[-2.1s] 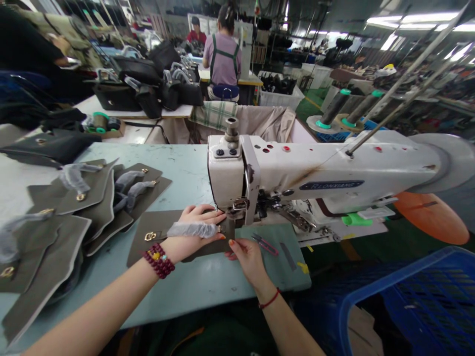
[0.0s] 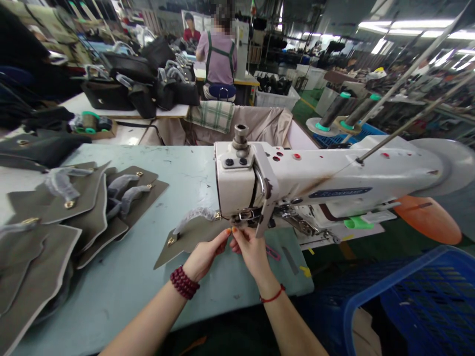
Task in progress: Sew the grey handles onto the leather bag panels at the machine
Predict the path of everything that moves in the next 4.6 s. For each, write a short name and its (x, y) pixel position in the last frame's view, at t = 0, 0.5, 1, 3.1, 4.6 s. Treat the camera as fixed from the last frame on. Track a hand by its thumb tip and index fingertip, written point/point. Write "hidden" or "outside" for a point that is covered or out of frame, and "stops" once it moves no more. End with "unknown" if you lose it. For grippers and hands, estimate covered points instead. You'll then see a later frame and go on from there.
olive leather bag panel with wrapped grey handle: (191, 237) (195, 236) (195, 231) (227, 280) (226, 276)
right hand: (234, 229)/(232, 240) (235, 228)/(232, 239) (235, 231)/(230, 241) (230, 230)/(230, 243) (238, 250)/(235, 265)

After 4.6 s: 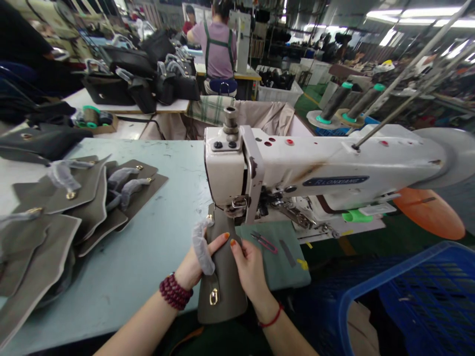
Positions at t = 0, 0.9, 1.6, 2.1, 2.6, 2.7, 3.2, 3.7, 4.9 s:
olive leather bag panel with wrapped grey handle: (222, 265) (215, 238) (214, 233) (208, 226) (207, 224) (207, 224) (206, 218) (207, 217) (216, 224)
left hand: (227, 234)/(222, 220) (226, 210)/(225, 198) (227, 215)/(229, 213) unknown
right hand: (234, 240)/(230, 254) (231, 219)/(227, 233) (233, 218)/(230, 233) (230, 218)/(222, 227) (229, 218)/(221, 226) (229, 218)/(221, 226) (225, 223)/(216, 229) (224, 237)/(217, 239) (229, 223)/(227, 234)

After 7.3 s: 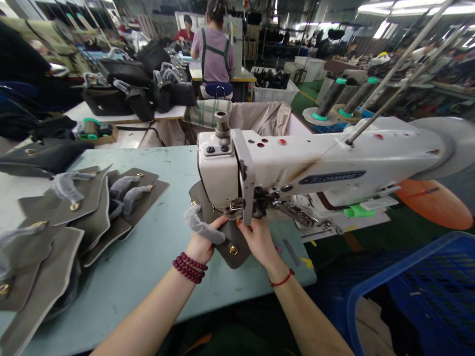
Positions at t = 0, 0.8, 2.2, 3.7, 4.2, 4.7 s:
olive leather bag panel with wrapped grey handle: (219, 225) (214, 218) (213, 211) (205, 210) (200, 212) (191, 225)
left hand: (229, 216)/(225, 204) (211, 214)/(214, 210) (227, 234)/(229, 247) unknown
right hand: (239, 220)/(238, 231) (232, 233)/(230, 244) (234, 232)/(230, 246) (231, 223)/(224, 233) (222, 221)/(218, 233) (226, 224)/(228, 239)

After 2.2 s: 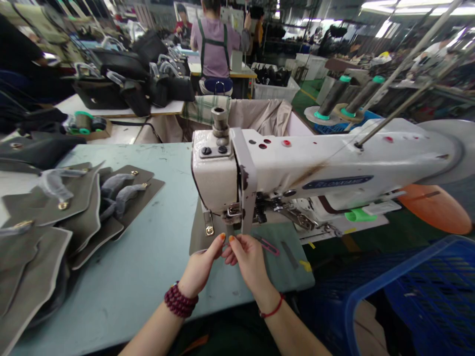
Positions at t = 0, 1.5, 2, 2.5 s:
olive leather bag panel with wrapped grey handle: (210, 213) (201, 211) (196, 213) (186, 227)
right hand: (231, 236)/(227, 250) (228, 226)/(221, 236) (220, 223)/(215, 236) (224, 226)/(225, 242)

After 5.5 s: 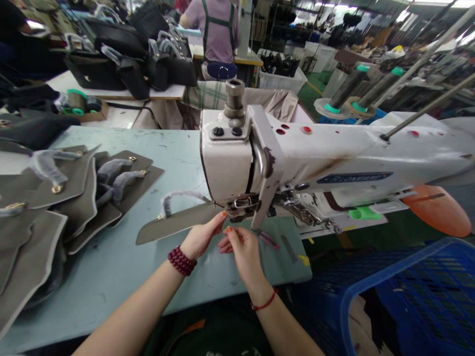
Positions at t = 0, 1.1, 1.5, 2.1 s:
olive leather bag panel with wrapped grey handle: (180, 222) (191, 253) (192, 252) (196, 267)
left hand: (224, 214)/(225, 223) (225, 228)/(230, 242) (224, 205)/(229, 198) (229, 212)/(229, 212)
right hand: (229, 225)/(223, 234) (235, 224)/(230, 234) (220, 218)/(217, 231) (223, 219)/(224, 234)

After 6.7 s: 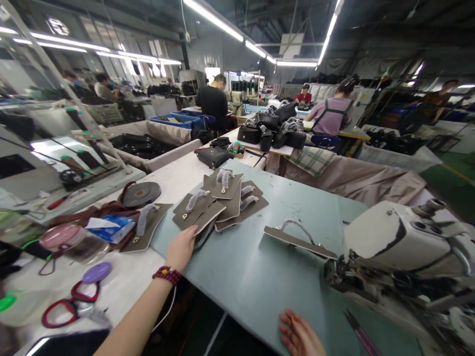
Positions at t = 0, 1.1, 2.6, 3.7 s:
olive leather bag panel with wrapped grey handle: (200, 218) (324, 334) (309, 258) (326, 254)
left hand: (197, 236)/(200, 228) (274, 298)/(269, 280) (302, 263)/(296, 252) (316, 252)/(317, 250)
right hand: (294, 317)/(288, 312) (388, 355)/outside (336, 300)/(321, 305) (340, 282)/(325, 288)

